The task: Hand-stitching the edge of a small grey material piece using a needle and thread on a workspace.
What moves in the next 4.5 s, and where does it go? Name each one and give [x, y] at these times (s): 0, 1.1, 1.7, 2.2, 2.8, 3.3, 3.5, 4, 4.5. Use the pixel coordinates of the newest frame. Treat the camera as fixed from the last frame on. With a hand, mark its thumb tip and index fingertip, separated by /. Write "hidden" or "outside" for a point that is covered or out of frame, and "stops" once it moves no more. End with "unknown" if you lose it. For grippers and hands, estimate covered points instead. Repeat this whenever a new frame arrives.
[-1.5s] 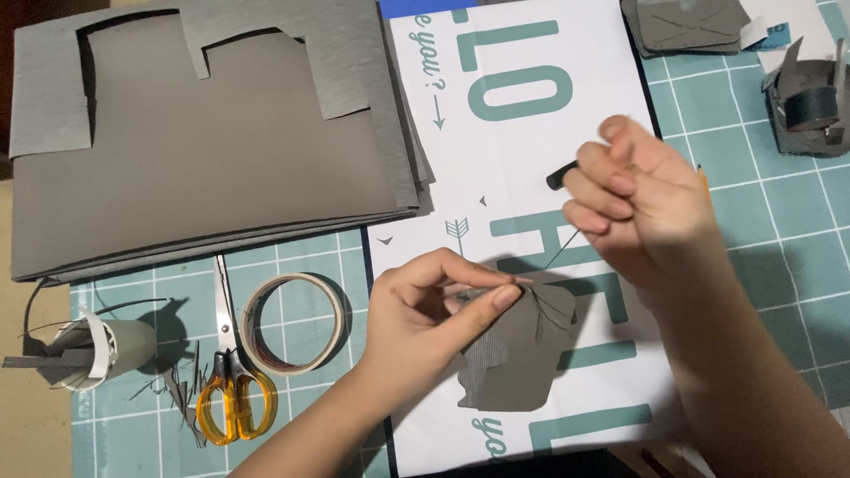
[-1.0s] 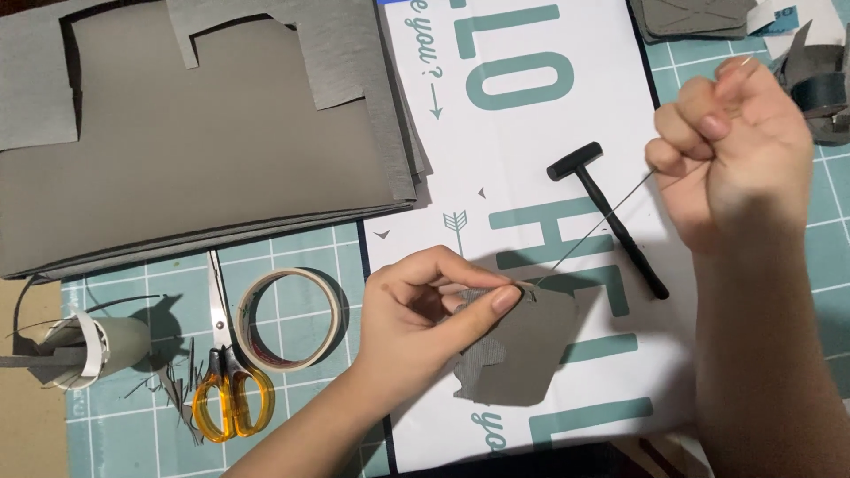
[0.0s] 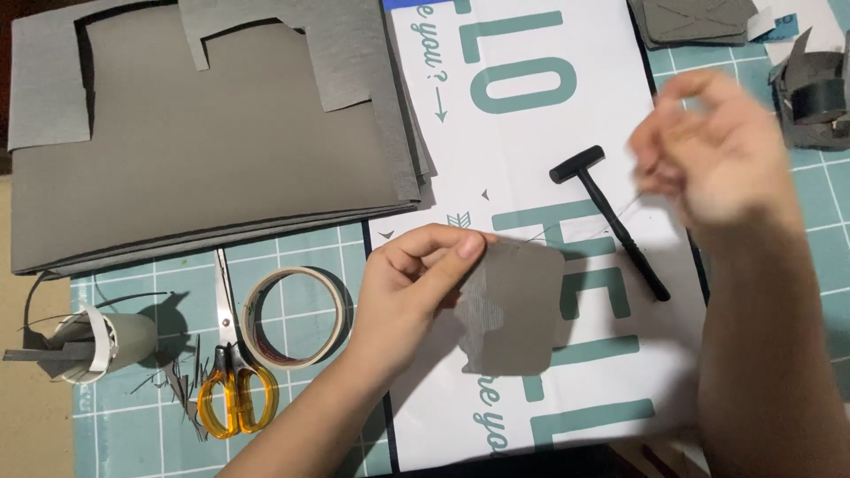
small grey fabric piece: [513, 308] [485, 277] [500, 269] [515, 280] [530, 296] [507, 281] [505, 281] [500, 303] [496, 300]
needle with grey thread: [657, 113] [492, 204] [533, 234] [573, 263] [580, 325] [586, 373] [585, 372] [558, 268] [528, 257]
left hand: [474, 240]/[490, 250] [499, 250]/[482, 210] [491, 247]/[479, 224] [529, 292]/[505, 277] [528, 325]/[534, 321] [512, 315]/[525, 307] [511, 319]/[524, 310] [501, 264]/[501, 248] [495, 259]/[493, 247]
right hand: [655, 122]/[660, 105] [501, 211]/[495, 226] [559, 179]/[543, 128] [612, 241]/[603, 274] [635, 285]/[636, 292] [615, 386]/[612, 357] [608, 374]/[662, 372] [579, 264]/[581, 253] [545, 263]/[549, 246]

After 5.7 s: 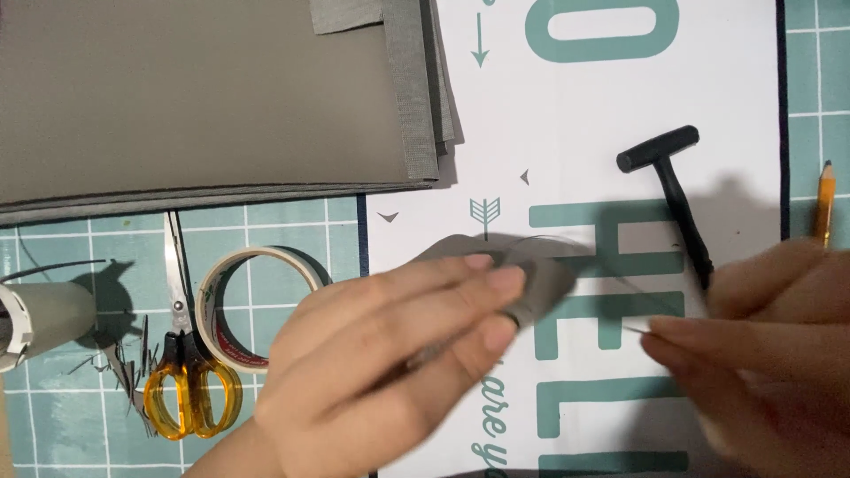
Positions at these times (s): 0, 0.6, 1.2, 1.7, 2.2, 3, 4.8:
small grey fabric piece: [525, 285] [525, 343] [521, 343] [547, 416] [538, 360] [480, 220] [476, 329]
needle with grey thread: [637, 329] [602, 399] [598, 400] [601, 365] [577, 261] hidden hidden
left hand: [500, 337]/[505, 326] [565, 378]/[558, 378] [557, 399]/[563, 397] [573, 369]/[573, 350] [570, 281]/[560, 262] [474, 213]/[509, 221] [555, 287]/[531, 256]
right hand: [657, 331]/[655, 315] [646, 395]/[642, 385] [627, 371]/[631, 378] [613, 324]/[607, 354] [585, 281]/[575, 271] [558, 252]/[537, 249] unknown

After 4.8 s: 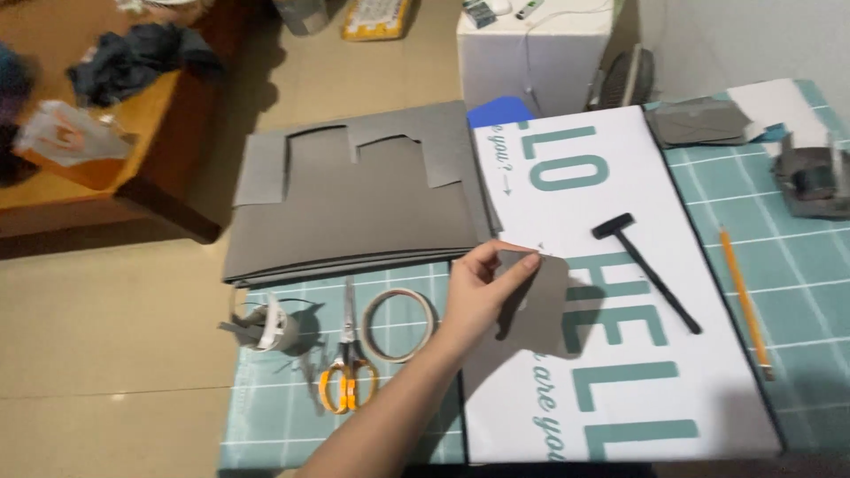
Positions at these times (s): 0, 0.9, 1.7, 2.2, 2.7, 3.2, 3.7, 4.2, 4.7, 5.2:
small grey fabric piece: [515, 292] [544, 313] [551, 315] [532, 276] [498, 256] [531, 293] [541, 295] [526, 282] [524, 280] [526, 293]
needle with grey thread: hidden [548, 264] [562, 265] [694, 276] [672, 273] [597, 277] [546, 300] [574, 312] [541, 298] [553, 305]
left hand: [543, 263]/[535, 259] [548, 269]/[543, 265] [547, 269]/[542, 265] [534, 272]/[528, 259] [496, 247]/[488, 247] [519, 260]/[511, 264] [529, 265]/[526, 265] [499, 248]/[493, 258] [506, 248]/[503, 252] [524, 259]/[520, 260]

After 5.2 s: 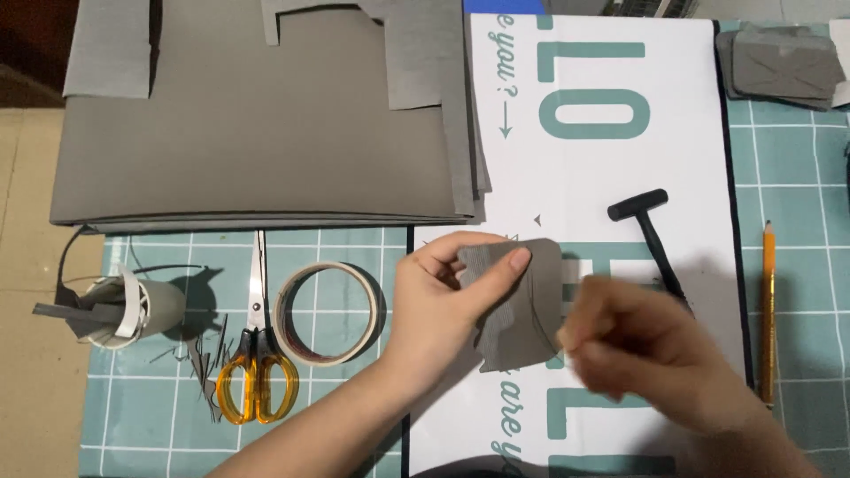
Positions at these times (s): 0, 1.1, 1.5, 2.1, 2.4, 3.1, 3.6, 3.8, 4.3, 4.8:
small grey fabric piece: [515, 308] [533, 302] [545, 328] [546, 323] [547, 324] [553, 286] [561, 260] [555, 256] [582, 292] [597, 296]
needle with grey thread: [558, 348] [572, 284] [582, 273] [574, 280] [574, 281] [573, 284] [568, 287] [558, 277] [569, 279] [594, 268]
left hand: [521, 256]/[514, 253] [567, 306]/[537, 277] [550, 286]/[545, 272] [545, 286]/[539, 268] [546, 286]/[542, 266] [531, 303]/[557, 281] [544, 305]/[558, 282] [541, 290]/[554, 276] [559, 306]/[575, 299] [595, 325]/[605, 320]
right hand: [580, 344]/[587, 357] [580, 303]/[608, 303] [594, 290]/[617, 288] [582, 295]/[605, 278] [582, 294]/[602, 280] [578, 297]/[600, 291] [572, 300]/[583, 288] [564, 298]/[573, 280] [578, 285]/[571, 276] [590, 265]/[581, 275]

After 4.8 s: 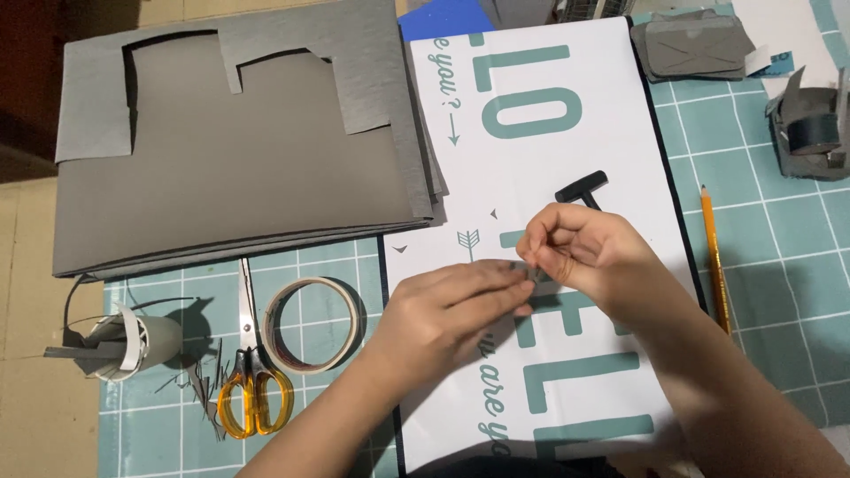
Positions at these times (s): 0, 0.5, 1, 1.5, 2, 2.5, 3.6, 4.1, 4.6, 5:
small grey fabric piece: [525, 274] [528, 309] [508, 357] [505, 349] [464, 325] [460, 342] [466, 279] [490, 311] [478, 316] [484, 286]
needle with grey thread: [534, 252] [562, 221] [636, 176] [713, 141] [689, 147] [632, 186] [570, 298] [521, 266] [513, 272] [516, 273]
left hand: [527, 300]/[534, 294] [510, 305]/[521, 300] [494, 302]/[508, 311] [486, 292]/[496, 295] [456, 244]/[478, 262] [492, 285]/[496, 274] [493, 292]/[478, 268] [478, 258]/[492, 258] [478, 264]/[490, 261] [488, 278]/[490, 266]
right hand: [530, 250]/[525, 260] [573, 204]/[568, 216] [624, 207]/[641, 177] [699, 142]/[713, 134] [679, 143]/[671, 154] [643, 186]/[638, 186] [575, 314]/[585, 302] [531, 280]/[548, 278] [525, 285]/[545, 286] [531, 282]/[540, 285]

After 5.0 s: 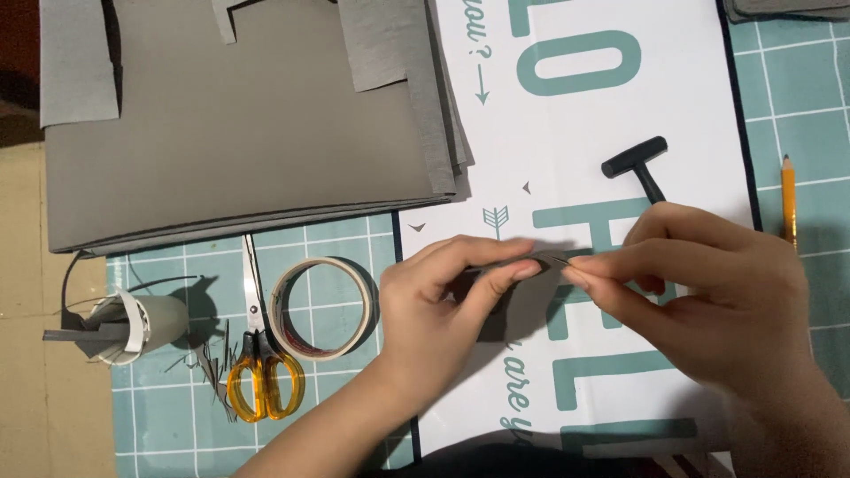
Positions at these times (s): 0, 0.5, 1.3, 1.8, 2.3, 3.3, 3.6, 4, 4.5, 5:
small grey fabric piece: [521, 276] [528, 265] [496, 268] [502, 316] [507, 321] [561, 371] [524, 391] [521, 396] [517, 393] [515, 356]
needle with grey thread: [559, 260] [557, 282] [591, 290] [581, 387] [587, 396] [583, 373] [572, 325] [560, 314] [561, 311] [537, 266]
left hand: [525, 267]/[528, 253] [538, 320]/[544, 296] [504, 320]/[494, 297] [536, 393]/[547, 377] [536, 402]/[548, 386] [541, 381]/[543, 361] [542, 325]/[530, 312] [539, 314]/[521, 313] [547, 313]/[526, 316] [518, 269]/[501, 281]
right hand: [577, 271]/[589, 275] [561, 290]/[575, 282] [596, 292]/[613, 277] [614, 390]/[594, 372] [606, 403]/[605, 381] [603, 351]/[593, 352] [581, 320]/[587, 328] [572, 315]/[576, 322] [563, 313]/[580, 325] [564, 284]/[543, 254]

